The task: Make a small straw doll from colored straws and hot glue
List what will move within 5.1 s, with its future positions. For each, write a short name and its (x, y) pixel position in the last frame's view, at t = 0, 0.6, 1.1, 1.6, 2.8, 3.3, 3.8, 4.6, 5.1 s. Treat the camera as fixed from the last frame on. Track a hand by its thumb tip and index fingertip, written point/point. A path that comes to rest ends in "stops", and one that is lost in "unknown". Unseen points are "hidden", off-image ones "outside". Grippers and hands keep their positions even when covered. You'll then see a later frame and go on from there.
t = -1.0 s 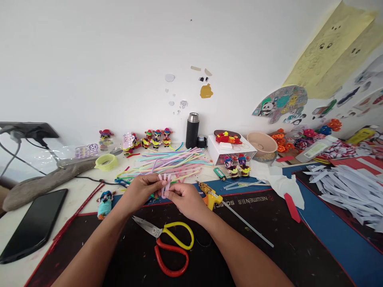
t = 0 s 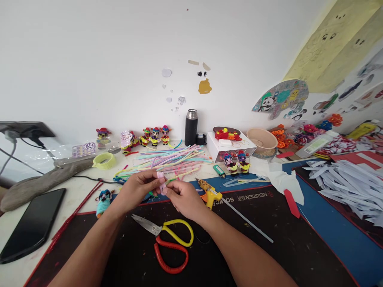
left hand: (169, 182)/(164, 186) (166, 176)/(164, 181) (169, 174)/(166, 181) (169, 174)/(166, 181) (164, 176)/(162, 179) (163, 180)/(160, 184) (165, 182)/(163, 187) (168, 187)/(170, 188) (169, 186)/(168, 190)
right hand: (163, 189)/(160, 194) (165, 187)/(164, 193) (164, 190)/(169, 190) (167, 188)/(170, 192) (167, 183)/(168, 193) (164, 184)/(164, 190) (162, 187)/(163, 195) (165, 190)/(168, 198) (161, 187)/(169, 199)

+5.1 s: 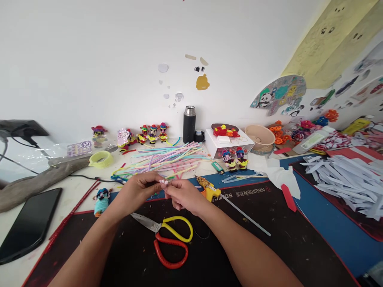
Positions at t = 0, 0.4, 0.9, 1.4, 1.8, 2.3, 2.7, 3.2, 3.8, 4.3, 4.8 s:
pink pipe cleaner: (164, 183) (160, 176) (162, 180) (163, 181) (165, 184) (166, 178) (169, 177) (168, 175) (169, 178) stops
left hand: (168, 184)/(167, 188) (163, 173)/(158, 181) (166, 182)/(161, 187) (171, 185)/(167, 182) (172, 185)/(168, 181) (168, 174)/(165, 178) (169, 178)/(171, 175) (168, 180)/(170, 171) (171, 178)/(170, 175) stops
right hand: (160, 185)/(167, 197) (162, 182)/(165, 185) (166, 181)/(167, 187) (166, 178)/(169, 185) (165, 179)/(170, 185) (166, 178)/(169, 182) (167, 177)/(171, 182) (168, 176)/(173, 182) (168, 174)/(172, 185) stops

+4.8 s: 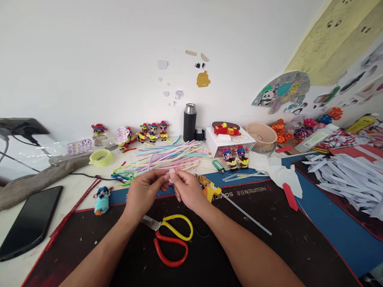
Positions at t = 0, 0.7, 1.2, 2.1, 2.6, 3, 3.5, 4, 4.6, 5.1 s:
right hand: (169, 174)/(172, 185) (168, 175)/(170, 186) (166, 175)/(169, 184) (165, 181)/(167, 182) (166, 181)/(169, 185) (165, 178)/(169, 185) (165, 181)/(169, 186) (164, 182)/(169, 187) (164, 182)/(166, 182) (167, 175)/(169, 183)

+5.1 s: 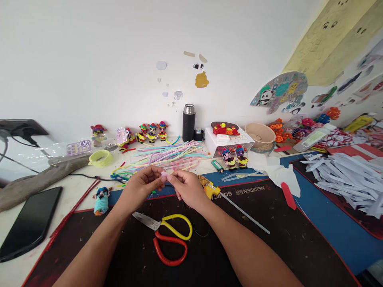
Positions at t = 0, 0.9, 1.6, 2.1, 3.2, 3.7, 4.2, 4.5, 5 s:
pink pipe cleaner: (165, 175) (167, 175) (167, 179) (167, 179) (165, 181) (164, 182) (166, 183) (170, 178) (164, 174)
left hand: (169, 177)/(166, 174) (170, 177)/(165, 178) (169, 178)/(165, 182) (171, 180)/(165, 183) (171, 180)/(166, 182) (169, 183)/(165, 184) (171, 182)/(166, 188) (173, 181)/(171, 181) (167, 173)/(165, 178)

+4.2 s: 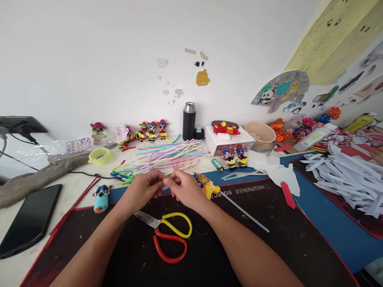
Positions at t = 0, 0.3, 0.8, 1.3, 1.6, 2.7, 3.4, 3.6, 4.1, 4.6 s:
pink pipe cleaner: (166, 182) (170, 177) (164, 173) (165, 176) (165, 176) (167, 177) (168, 181) stops
left hand: (171, 180)/(166, 186) (173, 180)/(171, 180) (167, 172)/(165, 176) (170, 176)/(165, 181) (170, 176)/(165, 180) (168, 176)/(165, 180) (171, 180)/(167, 184) stops
right hand: (164, 181)/(170, 185) (167, 173)/(172, 179) (166, 175)/(170, 182) (166, 175)/(169, 182) (166, 175)/(170, 183) (167, 173)/(168, 178) (169, 177)/(171, 180) stops

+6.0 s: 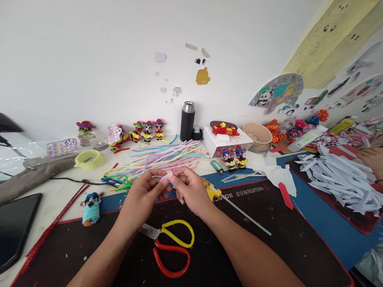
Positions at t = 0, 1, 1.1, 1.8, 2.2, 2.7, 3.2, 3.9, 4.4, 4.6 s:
left hand: (171, 177)/(168, 176) (172, 182)/(167, 171) (170, 179)/(167, 172) (166, 181)/(165, 179) (168, 181)/(164, 181) (167, 180)/(163, 183) (168, 181)/(165, 182) (167, 180)/(165, 182) (165, 178)/(164, 183) (160, 174)/(158, 177)
right hand: (170, 176)/(174, 179) (166, 178)/(171, 184) (166, 179)/(170, 185) (164, 184)/(168, 191) (163, 184)/(166, 193) (163, 186)/(165, 194) (161, 186)/(164, 195) (162, 184)/(165, 194) (163, 184)/(167, 194) (166, 181)/(167, 190)

